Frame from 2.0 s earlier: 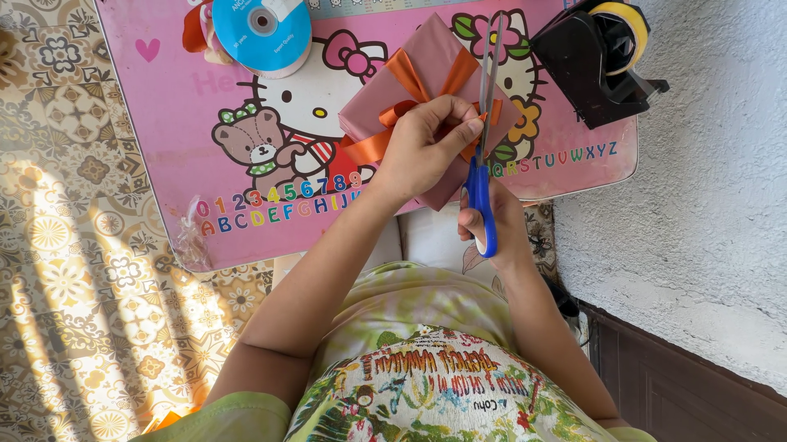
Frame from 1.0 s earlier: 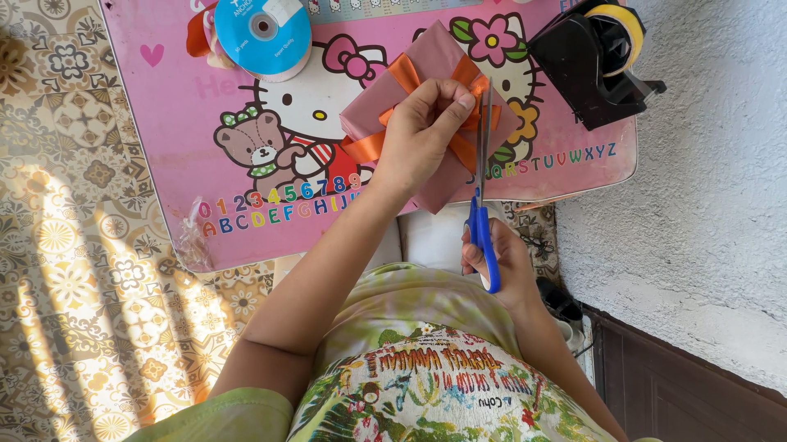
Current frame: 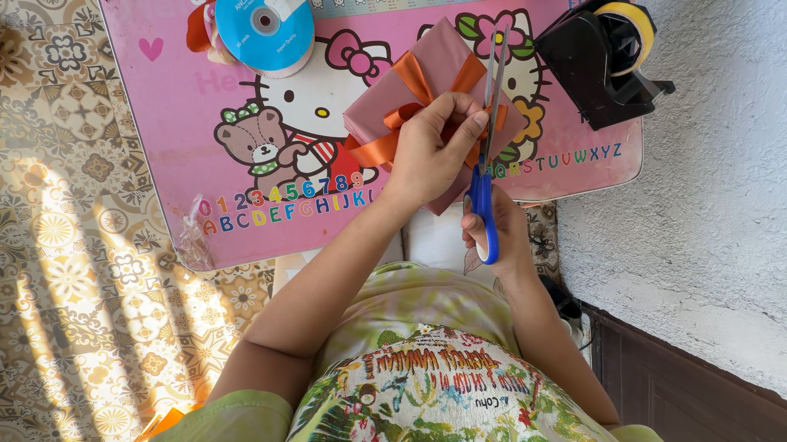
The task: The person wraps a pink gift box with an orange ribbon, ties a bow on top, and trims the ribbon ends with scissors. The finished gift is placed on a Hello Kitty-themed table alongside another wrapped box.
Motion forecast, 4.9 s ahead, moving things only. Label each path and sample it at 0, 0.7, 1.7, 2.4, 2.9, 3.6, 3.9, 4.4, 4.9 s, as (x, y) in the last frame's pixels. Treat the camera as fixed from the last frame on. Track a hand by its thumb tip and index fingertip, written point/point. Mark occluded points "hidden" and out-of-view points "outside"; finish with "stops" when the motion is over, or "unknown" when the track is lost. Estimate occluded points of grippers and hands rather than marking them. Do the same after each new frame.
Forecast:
blue-handled scissors: (482, 168) (484, 166) (514, 213) (495, 211) (612, 53) (607, 50) (674, 47) (569, 185) (511, 259)
orange ribbon tied on pink box: (453, 123) (452, 125) (458, 114) (455, 111) (465, 118) (469, 122) (475, 122) (445, 123) (430, 130)
left hand: (482, 116)/(478, 118) (484, 126)/(479, 125) (476, 98)/(475, 102) (470, 91)/(471, 92) (484, 114)/(482, 93) (491, 126)/(487, 102) (487, 128)/(484, 105) (429, 192)/(447, 180) (400, 207)/(393, 197)
right hand: (467, 219)/(467, 208) (470, 220)/(467, 196) (504, 261)/(499, 242) (475, 244)/(487, 238) (508, 110)/(536, 94) (504, 121)/(537, 106) (563, 103)/(598, 89) (562, 251)/(539, 222) (533, 301)/(519, 286)

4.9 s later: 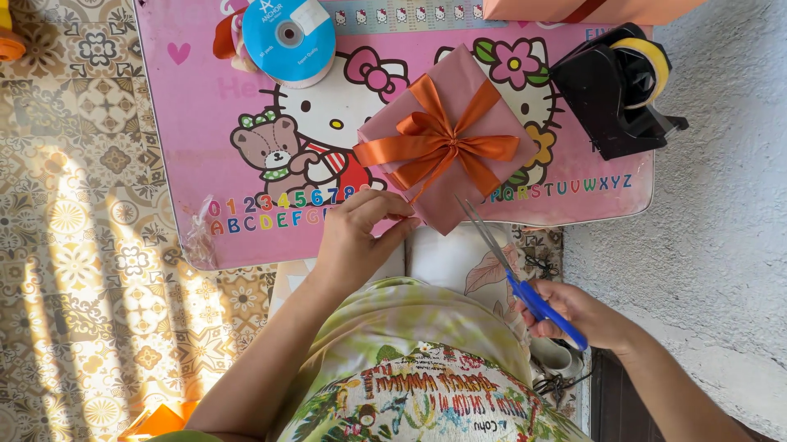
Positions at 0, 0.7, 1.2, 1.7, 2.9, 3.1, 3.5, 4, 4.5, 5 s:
blue-handled scissors: (512, 277) (450, 120) (532, 80) (512, 186) (488, 184) stops
orange ribbon tied on pink box: (445, 147) (429, 166) (445, 151) (437, 137) (444, 133) stops
left hand: (411, 220)/(404, 210) (413, 166)/(417, 156) (456, 147)/(450, 129) (447, 126)/(453, 124) (468, 132)/(454, 117) stops
right hand: (532, 321)/(518, 306) (438, 176)/(445, 145) (472, 137)/(486, 123) (515, 247)/(495, 231) (494, 245)/(475, 230) (495, 246)/(476, 231) (493, 245)/(478, 232) (491, 242)/(478, 230) stops

